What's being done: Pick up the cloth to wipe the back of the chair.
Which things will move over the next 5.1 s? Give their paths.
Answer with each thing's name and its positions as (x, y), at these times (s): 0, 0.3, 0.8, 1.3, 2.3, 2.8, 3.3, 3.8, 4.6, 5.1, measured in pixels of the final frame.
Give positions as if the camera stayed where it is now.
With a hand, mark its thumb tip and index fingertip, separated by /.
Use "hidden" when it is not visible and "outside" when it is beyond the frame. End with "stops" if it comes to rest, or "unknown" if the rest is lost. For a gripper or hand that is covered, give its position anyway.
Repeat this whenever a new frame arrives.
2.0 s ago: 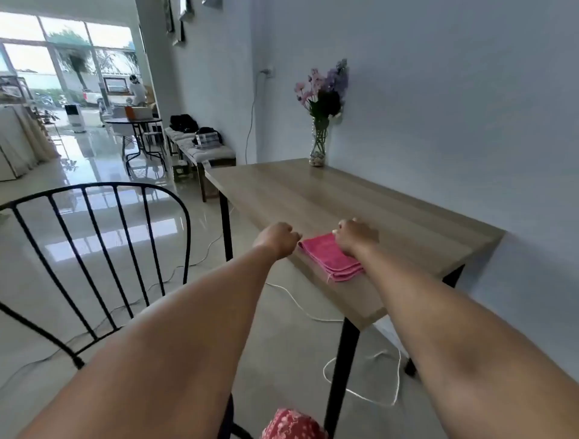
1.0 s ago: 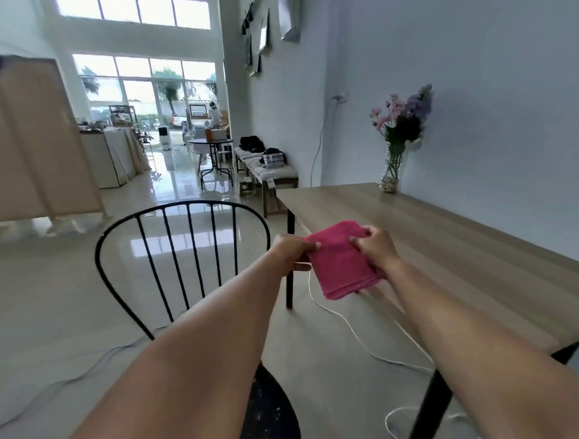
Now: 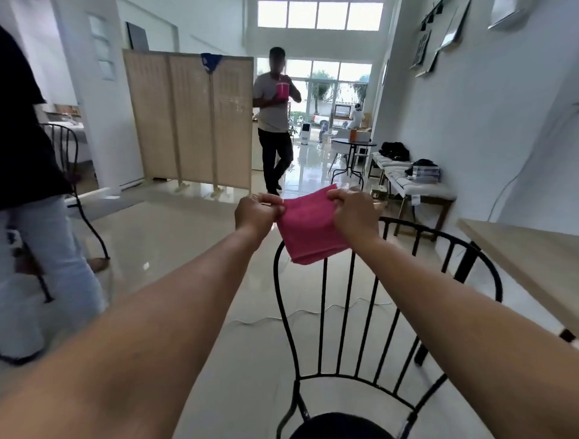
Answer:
pink cloth: (312, 225) (311, 241) (326, 232) (326, 235) (410, 247) (365, 236) (375, 233) (412, 247) (417, 248) (428, 256)
left hand: (285, 211)/(283, 204) (284, 230)/(290, 234) (279, 256)/(288, 258) (275, 261)/(287, 264) (316, 218)/(322, 217) (314, 223)/(319, 219) (314, 222)/(318, 219) (315, 221)/(318, 218) (318, 221)/(318, 221) (420, 232)/(406, 219)
right hand: (341, 200)/(326, 192) (341, 215)/(331, 204) (285, 244)/(279, 234) (286, 241)/(286, 232) (412, 227)/(406, 225) (349, 218)/(344, 216) (357, 218)/(358, 218) (410, 222)/(408, 219) (417, 232)/(410, 224) (412, 239)/(411, 226)

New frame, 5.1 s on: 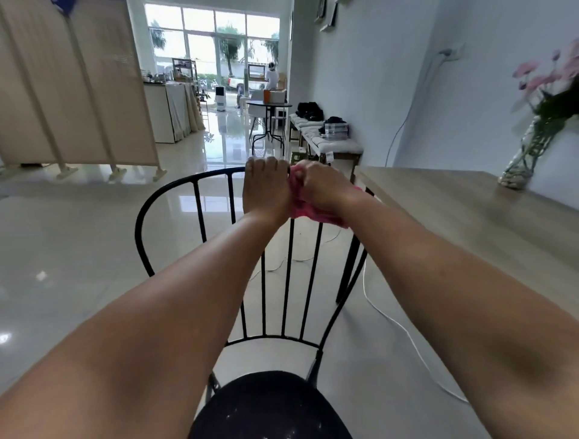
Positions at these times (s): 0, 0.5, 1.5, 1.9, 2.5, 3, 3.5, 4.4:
pink cloth: (309, 203) (347, 238) (335, 294) (346, 244) (331, 292) (322, 311) (344, 302) (301, 285)
left hand: (295, 178)/(284, 167) (276, 191)/(282, 167) (312, 245)/(319, 248) (316, 246)/(312, 247) (317, 249)/(321, 251) (318, 247)/(323, 249) (305, 242)/(309, 244) (291, 223)/(299, 221)
right hand: (291, 187)/(291, 174) (364, 205)/(354, 209) (351, 270)/(344, 264) (367, 215)/(357, 218) (352, 267)/(346, 270) (337, 297)/(334, 297) (365, 286)/(357, 283) (310, 274)/(304, 272)

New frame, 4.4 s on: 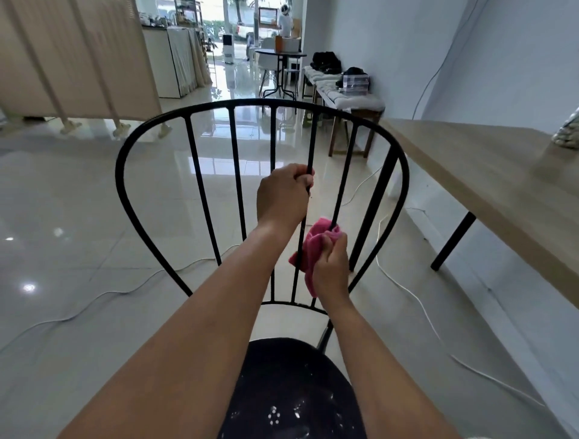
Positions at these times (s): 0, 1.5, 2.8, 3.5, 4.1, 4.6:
pink cloth: (315, 251) (345, 205) (299, 166) (307, 268) (260, 203) (264, 243)
left hand: (306, 176)/(316, 174) (275, 155)/(261, 145) (271, 162)/(279, 163) (258, 168)/(267, 173) (240, 165)/(247, 161) (241, 164)/(249, 167)
right hand: (327, 239)/(320, 236) (378, 174)/(355, 185) (315, 118)/(302, 132) (335, 237)/(315, 250) (267, 169)/(263, 171) (271, 206)/(263, 218)

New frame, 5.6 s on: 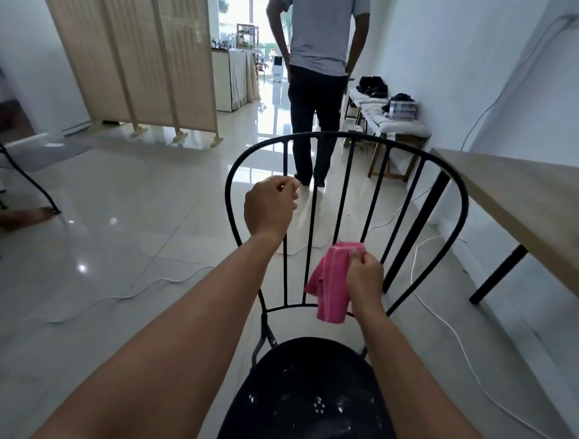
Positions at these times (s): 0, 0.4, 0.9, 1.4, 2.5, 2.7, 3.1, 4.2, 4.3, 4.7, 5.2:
pink cloth: (334, 280) (310, 181) (298, 280) (310, 182) (290, 184) (277, 183) (277, 288) (279, 303) (284, 308) (229, 227) (251, 304)
left hand: (294, 182)/(302, 185) (289, 175)/(293, 175) (289, 174)/(293, 174) (290, 175)/(293, 175) (235, 157)/(231, 153) (238, 167)/(239, 164) stops
right hand: (353, 246)/(340, 258) (322, 144)/(309, 155) (303, 271)/(299, 273) (322, 144)/(313, 152) (307, 148)/(291, 161) (288, 146)/(276, 157) (277, 271)/(276, 274) (283, 289)/(278, 293) (290, 282)/(283, 288) (248, 191)/(231, 200) (254, 293)/(253, 300)

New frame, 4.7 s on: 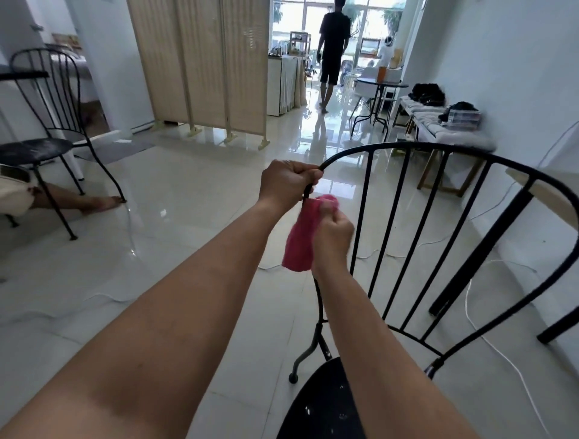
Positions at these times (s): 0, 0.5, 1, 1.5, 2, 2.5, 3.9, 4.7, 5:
pink cloth: (306, 233) (311, 312) (312, 298) (337, 323) (341, 332) (348, 318) (371, 328) (401, 331) (387, 326)
left hand: (318, 174)/(320, 174) (319, 172)/(323, 171) (308, 223)/(313, 219) (316, 267)/(325, 268) (316, 267)/(324, 266) (353, 273)/(350, 264) (376, 274)/(385, 276) (382, 274)/(376, 260) (403, 281)/(400, 271)
right hand: (329, 199)/(311, 206) (314, 302)/(313, 308) (310, 296)/(313, 288) (339, 320)/(335, 303) (342, 327)/(338, 320) (347, 321)/(352, 310) (386, 350)/(374, 324) (408, 343)/(407, 319) (398, 338)/(394, 314)

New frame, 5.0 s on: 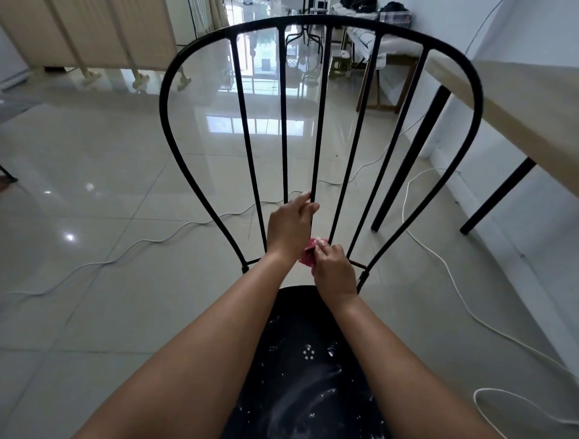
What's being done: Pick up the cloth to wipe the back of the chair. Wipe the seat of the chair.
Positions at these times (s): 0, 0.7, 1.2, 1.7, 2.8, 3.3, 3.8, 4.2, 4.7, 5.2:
pink cloth: (311, 253) (318, 269) (327, 260) (326, 260) (352, 276) (346, 285) (350, 282) (347, 293) (296, 338) (334, 372)
left hand: (314, 204)/(313, 194) (312, 206)/(319, 204) (341, 202)/(348, 198) (339, 202)/(350, 202) (339, 203)/(348, 201) (307, 254)/(312, 239) (302, 270)/(307, 246) (303, 278)/(308, 250) (259, 336)/(251, 306) (257, 336)/(250, 306)
right hand: (322, 262)/(317, 240) (332, 285)/(322, 266) (340, 268)/(335, 249) (342, 267)/(336, 245) (365, 292)/(355, 268) (338, 291)/(338, 282) (336, 285)/(340, 279) (338, 297)/(338, 293) (280, 364)/(283, 326) (330, 345)/(329, 342)

